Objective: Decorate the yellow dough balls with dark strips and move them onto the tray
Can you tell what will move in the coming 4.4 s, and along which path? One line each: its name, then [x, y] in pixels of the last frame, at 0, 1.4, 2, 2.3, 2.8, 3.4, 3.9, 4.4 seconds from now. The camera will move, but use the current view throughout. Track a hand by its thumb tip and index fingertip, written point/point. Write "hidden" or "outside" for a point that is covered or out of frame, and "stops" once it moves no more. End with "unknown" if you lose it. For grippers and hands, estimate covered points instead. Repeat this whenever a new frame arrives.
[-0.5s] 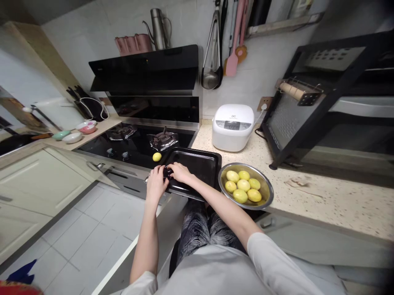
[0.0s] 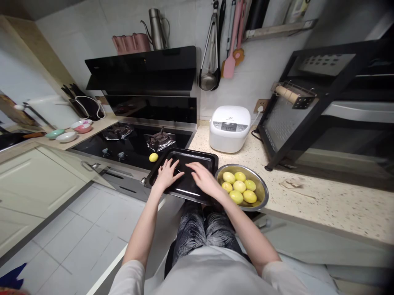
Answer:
stainless steel bowl: [241, 187] [205, 161] [194, 155] [193, 160] [200, 154] [234, 160] [239, 175] [239, 178]
yellow dough ball: [228, 177] hidden hidden hidden [192, 165] [191, 162] stops
yellow dough ball: [240, 176] [205, 151] [201, 155] [200, 157] [197, 160] [195, 166] [197, 169] [197, 169]
yellow dough ball: [250, 185] [211, 155] hidden hidden hidden [206, 171] stops
yellow dough ball: [239, 186] [207, 162] hidden hidden hidden [188, 169] [195, 179] [192, 183]
yellow dough ball: [227, 187] hidden hidden hidden hidden hidden [188, 178] [189, 174]
yellow dough ball: [236, 197] hidden hidden [197, 183] [205, 180] stops
left hand: [181, 172]/[179, 161] [214, 163]/[205, 149] [199, 160]/[196, 151] [192, 162]/[192, 155] [199, 165]/[195, 159] [195, 172]/[192, 166] [194, 183]/[193, 177] [197, 180]/[197, 169]
right hand: [195, 172]/[186, 165] [217, 158]/[217, 150] [199, 159]/[198, 146] [196, 162]/[191, 149] [205, 159]/[201, 142] [253, 159]/[248, 159] [257, 174]/[257, 176] [260, 171]/[262, 174]

